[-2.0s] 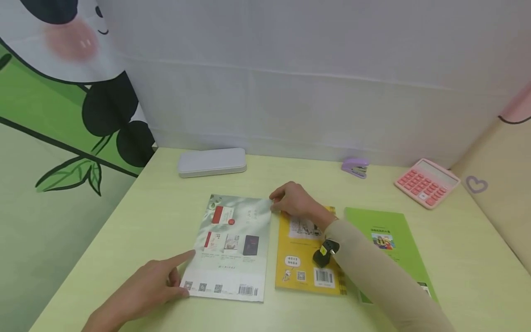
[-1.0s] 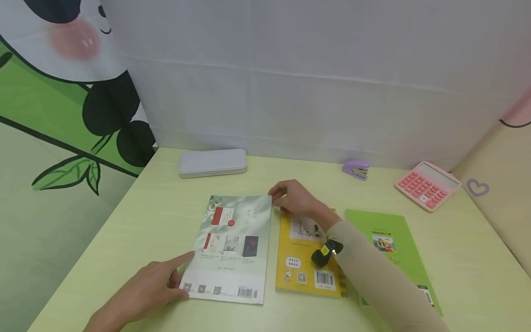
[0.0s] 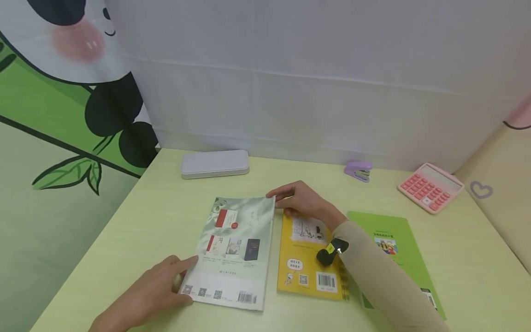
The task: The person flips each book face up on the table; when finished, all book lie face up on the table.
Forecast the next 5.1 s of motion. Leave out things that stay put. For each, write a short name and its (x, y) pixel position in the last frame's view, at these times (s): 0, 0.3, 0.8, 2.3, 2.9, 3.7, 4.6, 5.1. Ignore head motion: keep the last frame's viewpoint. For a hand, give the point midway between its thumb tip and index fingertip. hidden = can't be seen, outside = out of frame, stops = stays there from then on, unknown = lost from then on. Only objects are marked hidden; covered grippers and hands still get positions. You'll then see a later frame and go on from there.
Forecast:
white magazine: (233, 248) (233, 248) (230, 243) (237, 230) (239, 217) (231, 206) (244, 212) (247, 217)
left hand: (190, 276) (193, 279) (195, 278) (192, 275) (186, 264) (179, 241) (181, 226) (184, 229)
right hand: (264, 201) (264, 200) (264, 197) (268, 177) (271, 168) (278, 154) (292, 162) (292, 173)

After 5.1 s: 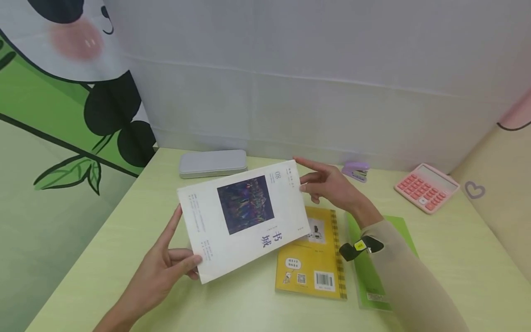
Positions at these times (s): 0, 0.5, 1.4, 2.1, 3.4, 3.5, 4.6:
white magazine: (246, 218) (251, 230) (254, 240) (255, 243) (255, 242) (255, 242) (251, 243)
left hand: (183, 230) (193, 242) (198, 258) (199, 258) (199, 230) (200, 230) (193, 239)
right hand: (290, 174) (287, 187) (280, 196) (279, 200) (304, 238) (304, 238) (299, 228)

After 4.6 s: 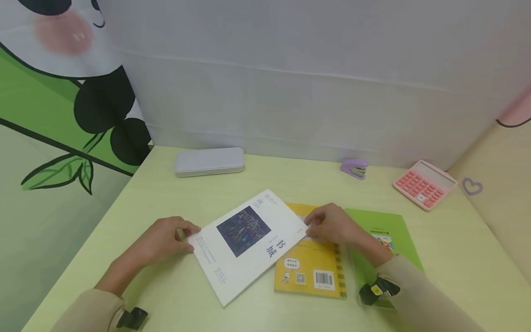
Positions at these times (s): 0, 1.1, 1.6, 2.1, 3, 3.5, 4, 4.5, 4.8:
white magazine: (249, 243) (232, 239) (229, 240) (228, 240) (231, 224) (231, 221) stops
left hand: (189, 240) (177, 262) (180, 263) (180, 263) (187, 248) (188, 244) (188, 244) (192, 237) (217, 241)
right hand: (298, 227) (271, 201) (265, 199) (264, 200) (261, 199) (260, 201) (261, 201) (271, 191) (303, 186)

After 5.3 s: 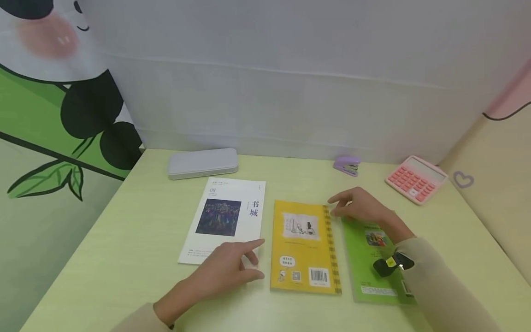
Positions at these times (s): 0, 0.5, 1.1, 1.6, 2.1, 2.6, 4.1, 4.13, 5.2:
yellow cartoon book: (304, 244) (304, 244) (304, 244) (304, 244) (303, 243) (305, 244) (303, 232) (303, 231) (293, 222)
left hand: (257, 258) (267, 264) (269, 273) (268, 272) (267, 277) (266, 278) (264, 262) (263, 262) (252, 256)
right hand: (321, 207) (319, 210) (319, 210) (320, 209) (322, 206) (320, 206) (329, 199) (329, 198) (327, 187)

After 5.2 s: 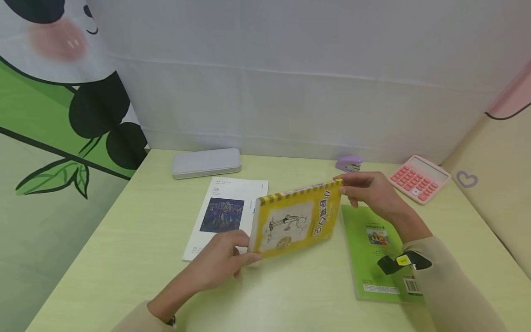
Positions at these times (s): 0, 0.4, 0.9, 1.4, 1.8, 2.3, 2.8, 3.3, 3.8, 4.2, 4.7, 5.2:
yellow cartoon book: (296, 219) (293, 219) (291, 221) (284, 226) (288, 229) stops
left hand: (256, 253) (246, 232) (242, 223) (235, 227) (239, 230) (241, 232) (241, 234) (235, 222) (239, 216) (239, 217) (239, 219) (237, 221)
right hand: (329, 185) (328, 186) (323, 189) (316, 197) (317, 203) (315, 205) (313, 209) (324, 211) (321, 239) (320, 242) (320, 236) (319, 225)

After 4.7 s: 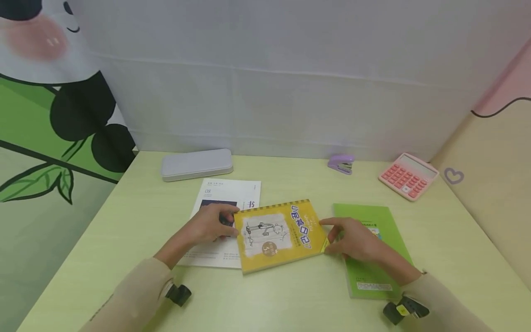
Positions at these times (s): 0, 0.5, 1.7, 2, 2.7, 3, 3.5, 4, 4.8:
yellow cartoon book: (280, 235) (280, 232) (279, 228) (281, 227) (285, 226) (286, 226) (287, 225) (290, 224) (294, 221)
left hand: (232, 220) (230, 223) (228, 235) (231, 239) (241, 241) (244, 240) (248, 238) (254, 238) (260, 236)
right hand: (314, 236) (313, 225) (312, 209) (314, 205) (311, 203) (309, 203) (308, 204) (308, 202) (309, 199)

